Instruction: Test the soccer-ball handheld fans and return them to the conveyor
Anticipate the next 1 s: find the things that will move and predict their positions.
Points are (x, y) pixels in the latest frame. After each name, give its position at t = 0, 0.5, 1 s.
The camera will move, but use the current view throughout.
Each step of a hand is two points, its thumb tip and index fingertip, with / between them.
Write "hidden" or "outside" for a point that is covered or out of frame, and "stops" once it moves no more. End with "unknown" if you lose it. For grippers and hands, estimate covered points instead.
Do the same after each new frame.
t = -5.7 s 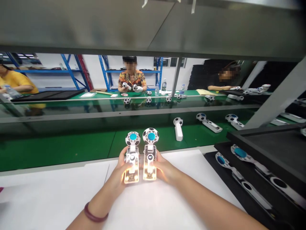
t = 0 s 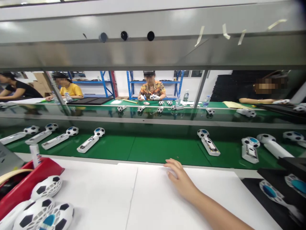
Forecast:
right hand: (169, 172)/(163, 168) (172, 170)/(165, 164) (167, 169)/(163, 157)

